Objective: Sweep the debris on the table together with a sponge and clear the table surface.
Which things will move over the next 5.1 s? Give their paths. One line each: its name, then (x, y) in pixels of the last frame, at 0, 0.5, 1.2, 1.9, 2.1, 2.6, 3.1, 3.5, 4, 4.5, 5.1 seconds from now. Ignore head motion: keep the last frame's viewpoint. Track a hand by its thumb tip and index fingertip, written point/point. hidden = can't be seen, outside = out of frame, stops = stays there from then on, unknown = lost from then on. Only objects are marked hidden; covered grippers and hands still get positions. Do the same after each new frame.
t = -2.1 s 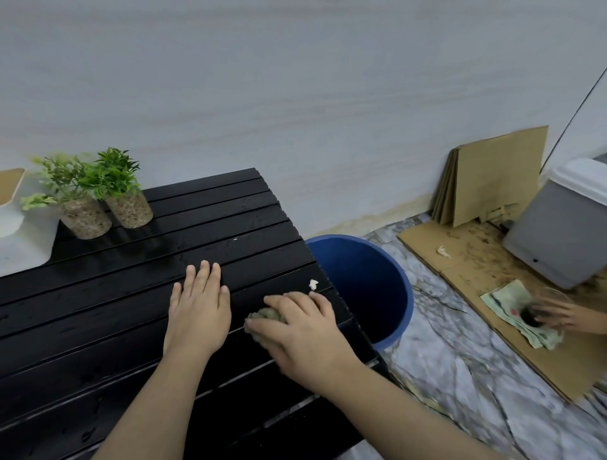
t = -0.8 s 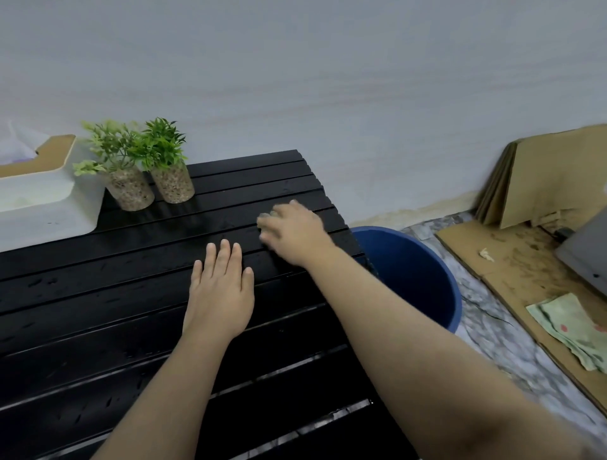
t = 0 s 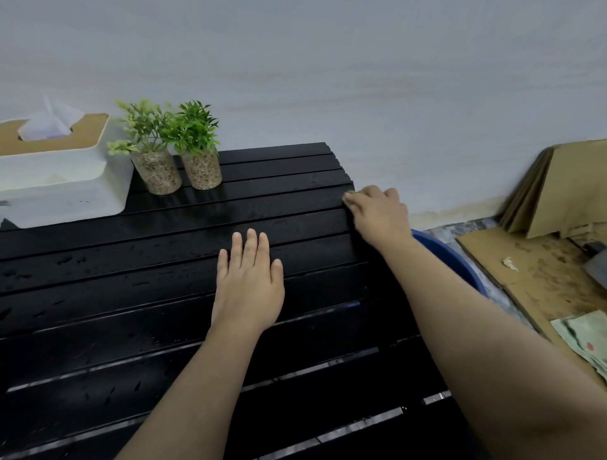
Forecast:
gray-green sponge cloth: (349, 199) (287, 205) (350, 255) (387, 381) (401, 369) (350, 361) (260, 395) outside outside outside (109, 306)
left hand: (274, 256)/(259, 226) (274, 257)/(260, 229) (246, 359)/(239, 312) (246, 408)/(237, 350) (172, 441)/(173, 376) outside/(9, 435) outside outside outside outside outside
right hand: (354, 198)/(346, 195) (285, 208)/(280, 197) (346, 267)/(347, 243) (402, 396)/(384, 358) (400, 386)/(400, 347) (354, 377)/(352, 340) (264, 410)/(267, 366) outside outside outside (104, 303)/(103, 274)

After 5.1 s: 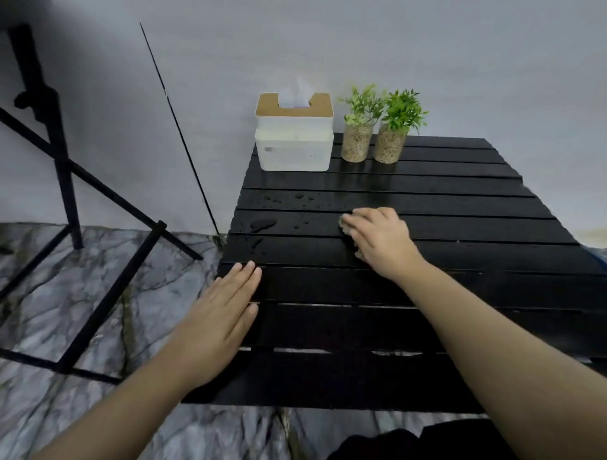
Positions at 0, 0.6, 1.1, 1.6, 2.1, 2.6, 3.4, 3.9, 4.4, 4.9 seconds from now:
gray-green sponge cloth: (349, 230) (223, 266) (276, 229) (305, 203) (349, 229) (357, 257) (494, 217) (524, 227) (553, 250) (556, 341)
left hand: (256, 306)/(256, 261) (249, 369)/(262, 326) (253, 365)/(262, 319) (252, 366)/(263, 321) (294, 265)/(295, 233) (302, 269)/(301, 242) (392, 253)/(389, 225) (442, 258)/(433, 228) (486, 282)/(477, 249) (474, 285)/(463, 249)
right hand: (351, 226)/(345, 208) (230, 271)/(208, 259) (282, 231)/(267, 218) (303, 207)/(296, 194) (360, 234)/(348, 216) (368, 263)/(351, 247) (504, 217)/(495, 202) (538, 233)/(524, 218) (570, 255)/(552, 237) (574, 354)/(548, 323)

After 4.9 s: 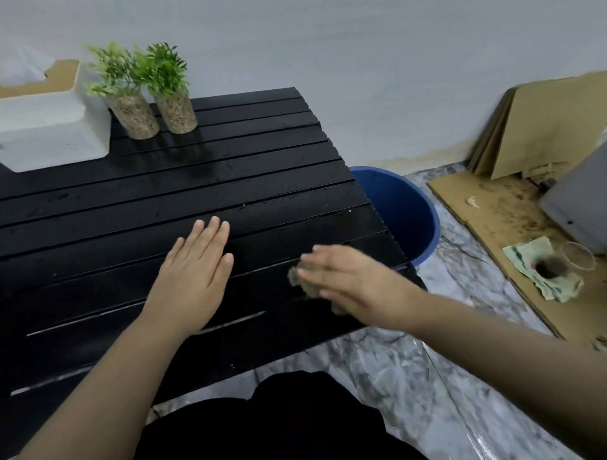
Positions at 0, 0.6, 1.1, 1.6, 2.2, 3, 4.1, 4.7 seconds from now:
gray-green sponge cloth: (307, 282) (166, 353) (140, 262) (22, 288) (262, 208) (219, 150) (35, 182) (20, 230)
left hand: (228, 252)/(224, 216) (57, 371)/(59, 316) outside outside (107, 251)/(99, 217) (101, 193)/(94, 170) outside outside
right hand: (321, 288)/(302, 267) (191, 351)/(165, 334) (155, 263)/(138, 238) (50, 284)/(31, 259) (268, 213)/(269, 191) (225, 158)/(222, 139) (61, 186)/(54, 169) (47, 232)/(30, 211)

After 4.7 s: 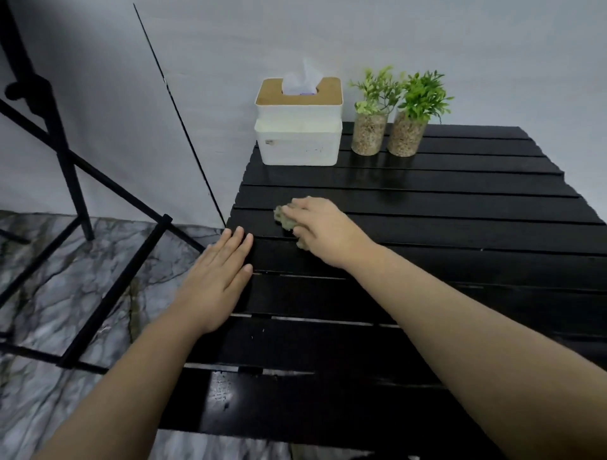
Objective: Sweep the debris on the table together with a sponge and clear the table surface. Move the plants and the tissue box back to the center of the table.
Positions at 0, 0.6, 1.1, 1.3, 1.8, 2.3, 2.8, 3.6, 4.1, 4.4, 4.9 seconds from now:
gray-green sponge cloth: (286, 218) (573, 339) outside outside outside stops
light green potted plant: (372, 115) (372, 115) (372, 115) (372, 115) (372, 115) (370, 113) (399, 110) (482, 105) stops
dark green potted plant: (414, 116) (414, 116) (414, 116) (414, 116) (414, 116) (409, 116) (459, 110) (534, 108) stops
white tissue box with wooden lid: (299, 122) (299, 122) (299, 122) (299, 122) (299, 122) (299, 122) (299, 122) (299, 122) (299, 122) (296, 122) (413, 153)
left hand: (250, 261)/(250, 228) (455, 298)/(441, 255) (599, 364)/(572, 309) outside/(577, 314) (464, 214)/(462, 208) (380, 133)/(345, 121) (410, 131)/(383, 122) (466, 134)/(443, 114) (242, 121)/(239, 116) (251, 87)/(264, 104) (398, 117)/(400, 126)
right hand: (296, 224)/(285, 202) (567, 358)/(553, 326) outside outside (564, 202)/(545, 188) (399, 130)/(426, 112) (435, 130)/(456, 116) (539, 150)/(553, 128) (373, 119)/(375, 114) (327, 89)/(339, 86) (492, 118)/(471, 116)

